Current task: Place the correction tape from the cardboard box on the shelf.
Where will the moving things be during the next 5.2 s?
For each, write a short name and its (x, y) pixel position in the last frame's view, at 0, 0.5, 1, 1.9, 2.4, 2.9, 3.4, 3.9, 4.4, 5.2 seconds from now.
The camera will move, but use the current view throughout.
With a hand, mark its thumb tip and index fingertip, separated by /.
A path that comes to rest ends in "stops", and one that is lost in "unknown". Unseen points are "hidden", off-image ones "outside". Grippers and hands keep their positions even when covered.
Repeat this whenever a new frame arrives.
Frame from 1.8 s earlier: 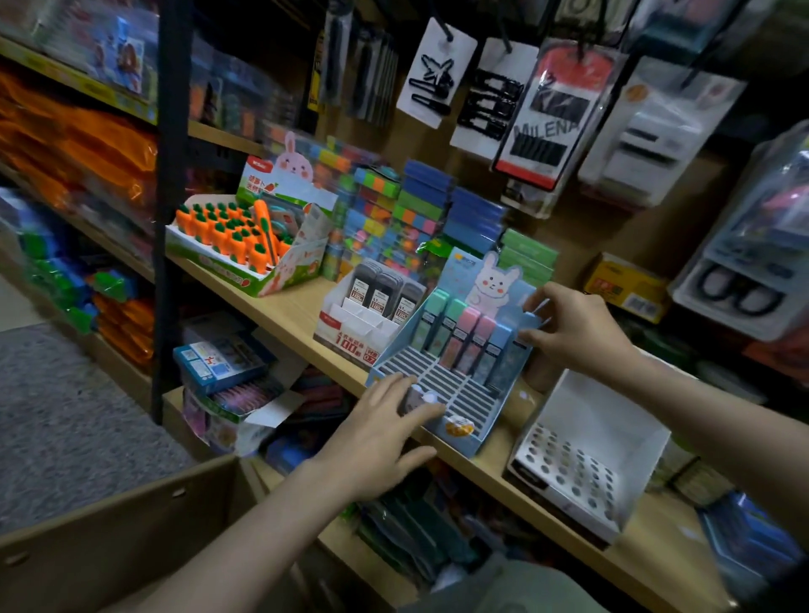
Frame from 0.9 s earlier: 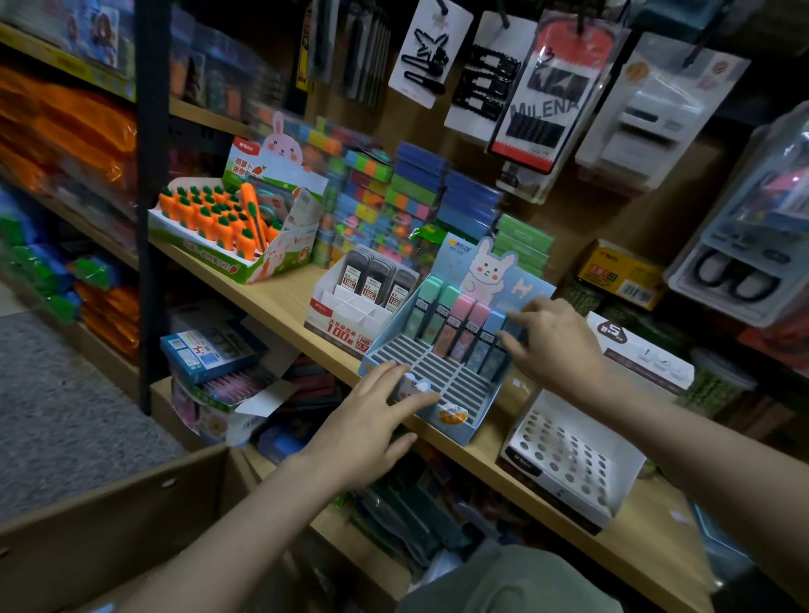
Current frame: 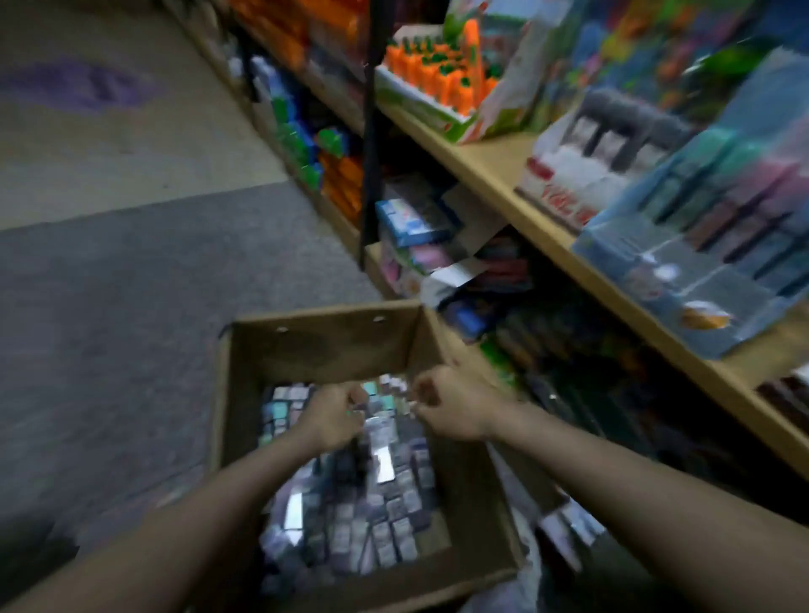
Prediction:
blue-capped slim case: hidden (328, 424) (338, 438) (421, 310) (568, 240) (543, 178) (578, 179) (615, 193) outside outside
dark labelled case: hidden (379, 433) (385, 430) (461, 318) (769, 219) (699, 94) (660, 153) (667, 146) stops
left hand: (359, 413)/(367, 410) (345, 454)/(339, 422) (345, 452)/(332, 425) (419, 314)/(426, 295) (572, 230)/(582, 212) (549, 169)/(550, 157) (580, 172)/(587, 157) (616, 189)/(621, 170) (698, 261)/(705, 229) (656, 321)/(708, 273)
right hand: (417, 405)/(418, 411) (377, 451)/(384, 406) (387, 447)/(389, 406) (455, 310)/(473, 263) (798, 183)/outside (743, 32)/(774, 2) (683, 117)/(702, 99) (695, 111)/(695, 101) outside outside

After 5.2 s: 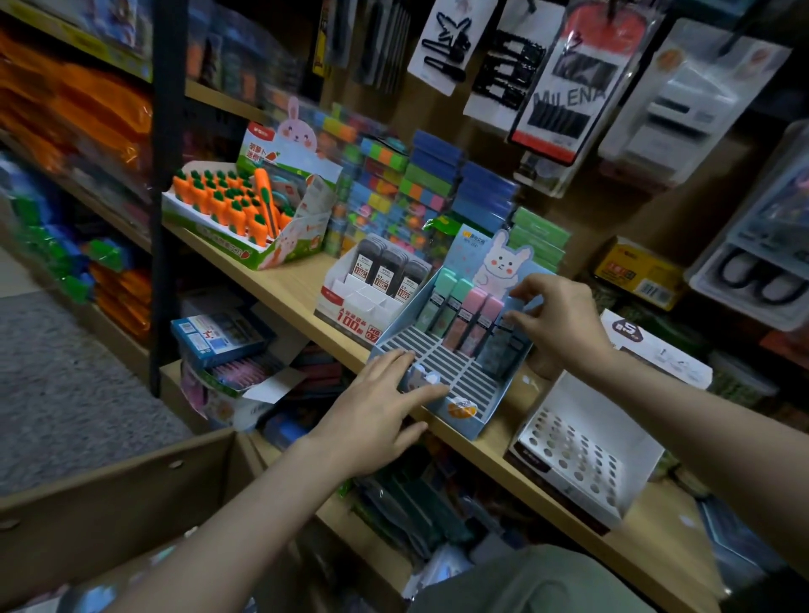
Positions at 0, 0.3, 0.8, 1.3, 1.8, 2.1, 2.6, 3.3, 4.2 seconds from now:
blue-capped slim case: hidden hidden hidden hidden outside outside outside (233, 441) (335, 314)
dark labelled case: hidden hidden hidden hidden (186, 606) (182, 605) (202, 588) (295, 448) (441, 274)
left hand: (428, 419)/(450, 376) (433, 435)/(457, 381) (430, 440)/(457, 383) (194, 534)/(205, 518) outside outside outside (248, 449)/(236, 379) (341, 308)/(347, 312)
right hand: (505, 312)/(509, 295) (502, 310)/(508, 295) (488, 340)/(507, 303) (244, 514)/(233, 495) outside/(192, 587) outside/(191, 575) (209, 596)/(209, 543) (292, 445)/(309, 395) (452, 256)/(476, 240)

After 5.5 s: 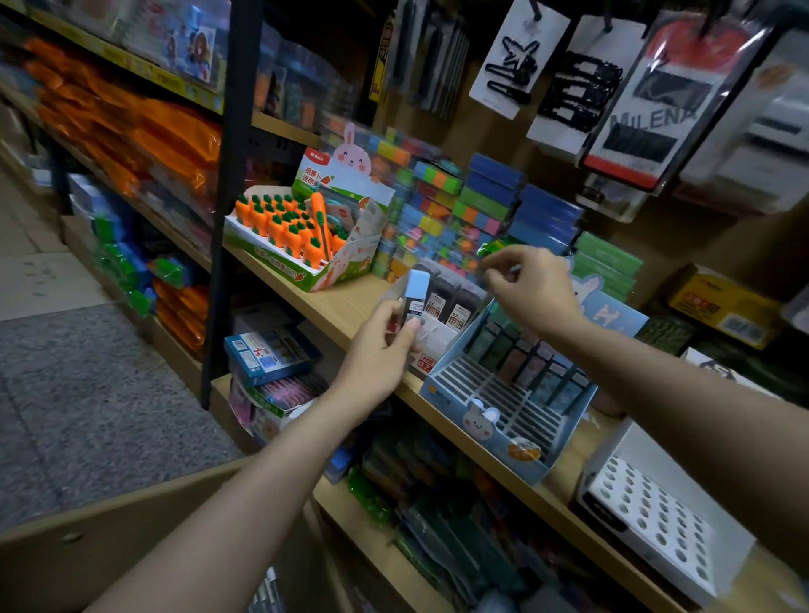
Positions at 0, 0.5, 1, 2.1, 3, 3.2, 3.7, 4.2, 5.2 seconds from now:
blue-capped slim case: (411, 313) (503, 396) (592, 384) (583, 393) hidden hidden hidden hidden hidden
green-capped slim case: hidden hidden hidden hidden (236, 610) (236, 610) outside outside outside
left hand: (414, 318)/(423, 315) (500, 404)/(514, 416) (510, 465)/(514, 418) (485, 452)/(503, 419) outside outside outside outside outside
right hand: (493, 269)/(480, 268) (517, 388)/(526, 360) (608, 362)/(623, 339) (582, 389)/(592, 342) outside outside/(220, 583) outside/(238, 589) outside outside/(178, 591)

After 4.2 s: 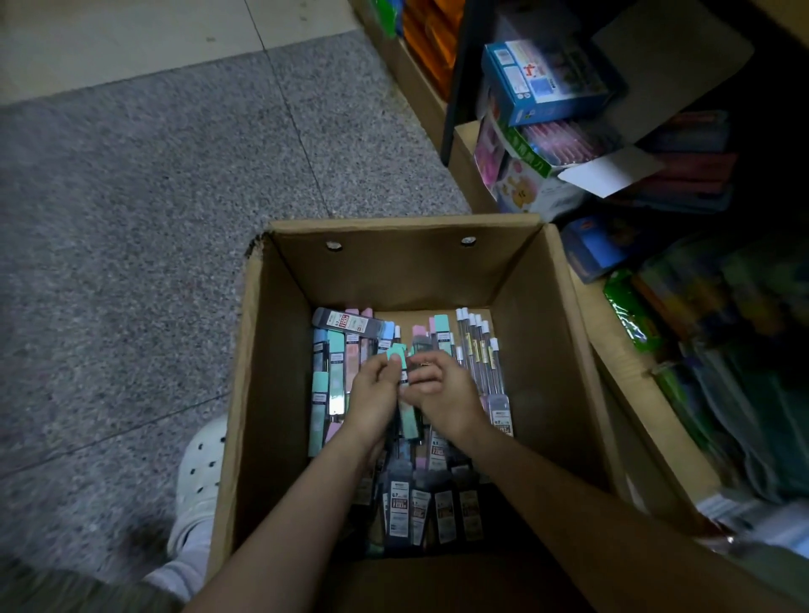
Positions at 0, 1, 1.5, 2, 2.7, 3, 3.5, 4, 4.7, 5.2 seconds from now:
green-capped slim case: (403, 391) (379, 418) (407, 352) (753, 101) outside outside outside outside outside outside
dark labelled case: (426, 375) (425, 376) (454, 360) outside hidden hidden hidden outside outside outside
left hand: (398, 356)/(409, 364) (382, 417)/(386, 391) (412, 364)/(420, 312) outside outside unknown
right hand: (396, 392)/(406, 365) (419, 409)/(415, 326) (460, 361)/(466, 317) outside unknown

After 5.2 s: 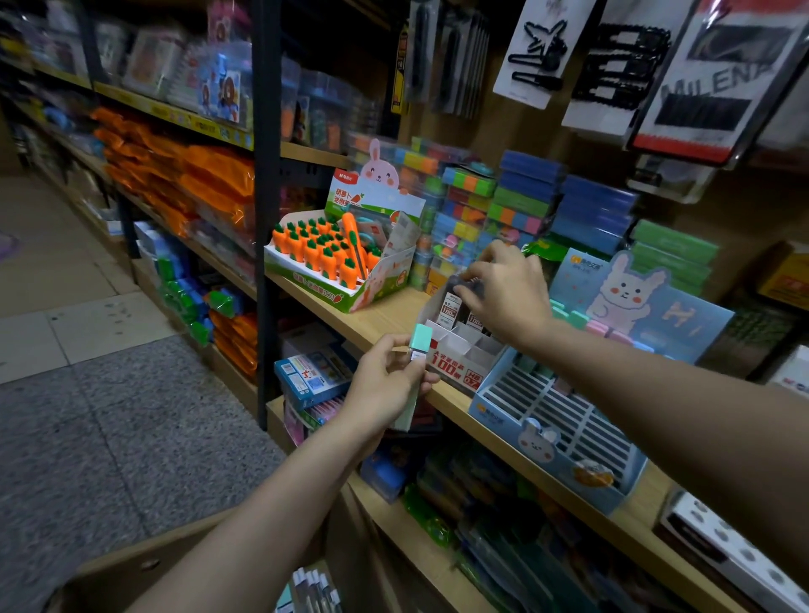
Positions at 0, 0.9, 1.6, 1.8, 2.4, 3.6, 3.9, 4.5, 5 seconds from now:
green-capped slim case: (412, 373) (596, 350) (560, 351) (560, 349) (571, 343) stops
left hand: (422, 357)/(422, 340) (526, 452)/(523, 408) (508, 444)/(530, 398) (496, 446)/(531, 401) (495, 459)/(533, 400) outside outside outside outside
right hand: (458, 281)/(466, 273) (601, 307)/(617, 297) (561, 310)/(577, 303) (560, 314)/(575, 309) (568, 341)/(579, 301) outside outside outside outside

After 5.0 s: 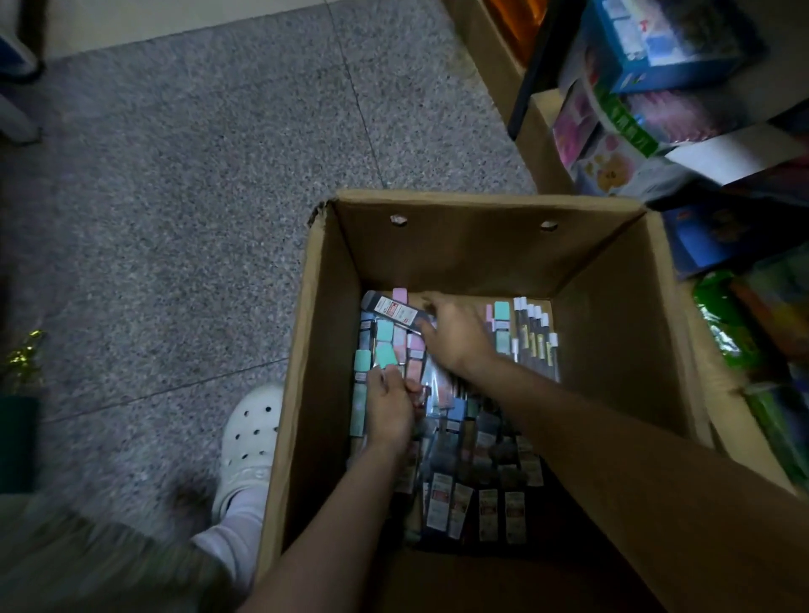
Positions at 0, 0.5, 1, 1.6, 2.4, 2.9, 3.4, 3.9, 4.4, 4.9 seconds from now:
green-capped slim case: (388, 377) (408, 360) (707, 239) hidden hidden hidden hidden hidden hidden hidden
dark labelled case: (397, 311) (448, 322) outside hidden hidden hidden hidden hidden hidden hidden
left hand: (391, 365)/(404, 373) (430, 343)/(432, 356) (775, 260)/(767, 275) unknown
right hand: (418, 316)/(424, 298) (455, 349)/(459, 335) (792, 271)/outside unknown

